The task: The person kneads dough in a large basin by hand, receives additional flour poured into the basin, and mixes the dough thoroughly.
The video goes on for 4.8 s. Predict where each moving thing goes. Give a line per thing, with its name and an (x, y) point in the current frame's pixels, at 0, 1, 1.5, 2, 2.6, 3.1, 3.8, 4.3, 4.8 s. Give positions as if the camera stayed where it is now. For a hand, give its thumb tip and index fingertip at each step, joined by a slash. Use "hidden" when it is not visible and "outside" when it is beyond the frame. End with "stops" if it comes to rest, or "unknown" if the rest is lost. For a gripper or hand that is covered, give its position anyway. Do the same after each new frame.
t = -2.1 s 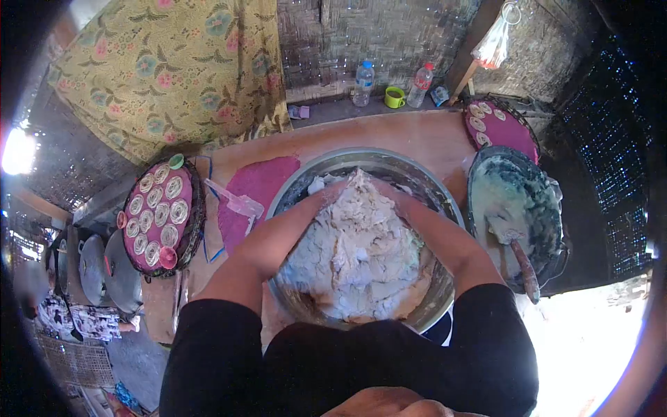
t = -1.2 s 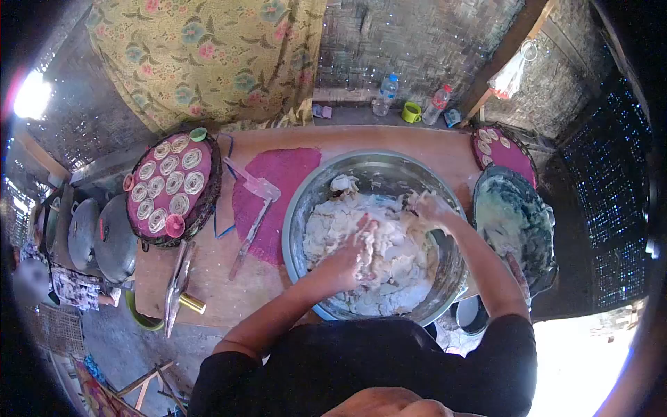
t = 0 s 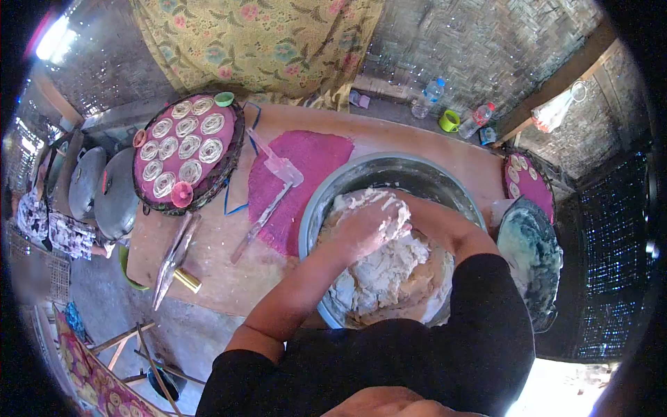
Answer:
large mass of white dough: (388, 261) (403, 270) (396, 264) (407, 269) (396, 257) (407, 269) (401, 246) (399, 275) (396, 268)
left hand: (406, 230)/(400, 214) (398, 315)/(422, 262) (413, 231)/(418, 204) (364, 289)/(385, 259) (387, 234)/(388, 218) (384, 276)/(397, 234) (427, 183)/(416, 193) (414, 207)/(417, 227) (379, 320)/(396, 298)
right hand: (363, 188)/(353, 194) (416, 312)/(419, 281) (416, 241)/(424, 222) (408, 317)/(418, 288) (398, 246)/(403, 232) (420, 311)/(429, 283) (434, 195)/(423, 193) (426, 227)/(416, 217) (397, 320)/(403, 304)

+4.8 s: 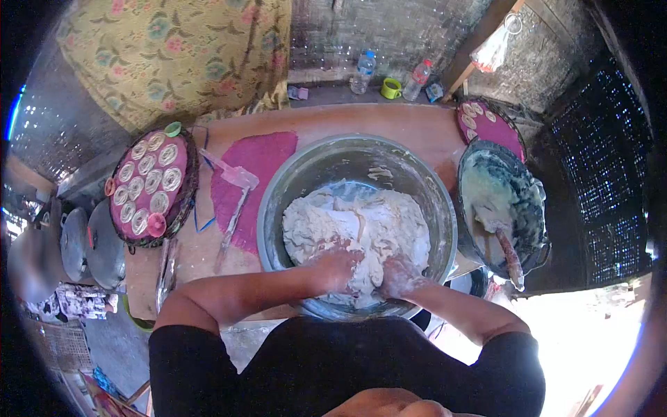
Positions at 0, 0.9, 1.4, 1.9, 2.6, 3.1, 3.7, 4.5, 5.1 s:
left hand: (355, 291)/(366, 266) (331, 236)/(330, 199) (349, 172)/(347, 184) (353, 168)/(362, 175) (351, 273)/(358, 238) (349, 226)/(349, 217) (347, 167)/(338, 182) (358, 279)/(358, 263) (365, 233)/(371, 199)
right hand: (376, 288)/(378, 271) (404, 239)/(413, 214) (387, 179)/(383, 181) (372, 184)/(358, 186) (364, 270)/(366, 231) (359, 236)/(359, 221) (379, 173)/(374, 180) (361, 265)/(369, 254) (382, 245)/(382, 231)

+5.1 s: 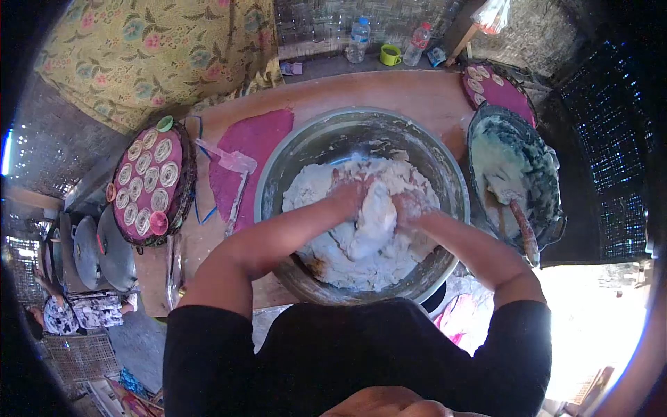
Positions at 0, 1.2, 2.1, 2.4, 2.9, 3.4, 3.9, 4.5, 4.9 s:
large mass of white dough: (364, 223) (359, 222) (364, 224) (359, 209) (359, 222) (363, 225) (368, 208) (371, 223) (371, 221)
left hand: (371, 211)/(375, 174) (338, 207)/(341, 190) (348, 207)/(349, 167) (357, 232)/(346, 193) (358, 252)/(356, 224) (367, 159)/(361, 149) (371, 132)/(367, 147) (370, 182)/(377, 183) (352, 229)/(371, 182)
right hand: (390, 222)/(389, 206) (366, 206)/(372, 191) (419, 172)/(405, 182) (374, 137)/(370, 144) (343, 206)/(365, 200) (416, 212)/(417, 216) (395, 141)/(382, 149) (375, 202)/(376, 200) (401, 266)/(401, 236)

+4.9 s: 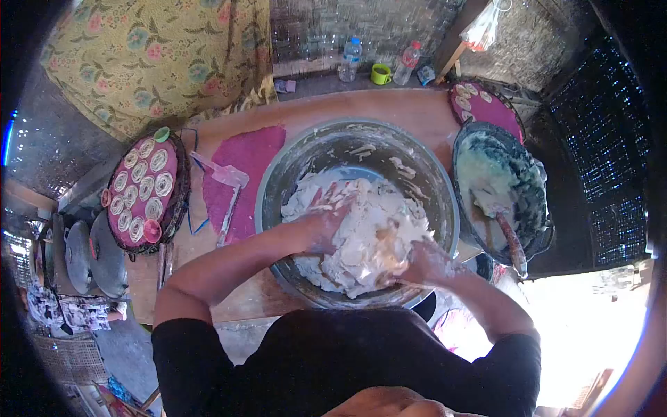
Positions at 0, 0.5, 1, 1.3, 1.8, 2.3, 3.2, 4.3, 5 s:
large mass of white dough: (356, 234) (355, 226) (351, 232) (351, 222) (353, 227) (352, 231) (344, 238) (347, 238) (349, 201)
left hand: (339, 242)/(356, 197) (376, 184)/(381, 162) (327, 260)/(347, 214) (340, 263)/(351, 222) (352, 192)/(351, 176) (351, 197)/(346, 160) (322, 148)/(325, 140) (333, 184)/(340, 171) (378, 203)/(372, 185)
right hand: (385, 276)/(385, 248) (390, 192)/(397, 185) (365, 272)/(371, 254) (362, 268)/(368, 255) (366, 202)/(375, 191) (402, 193)/(404, 183) (293, 258)/(289, 245) (403, 238)/(401, 228) (347, 135)/(346, 144)

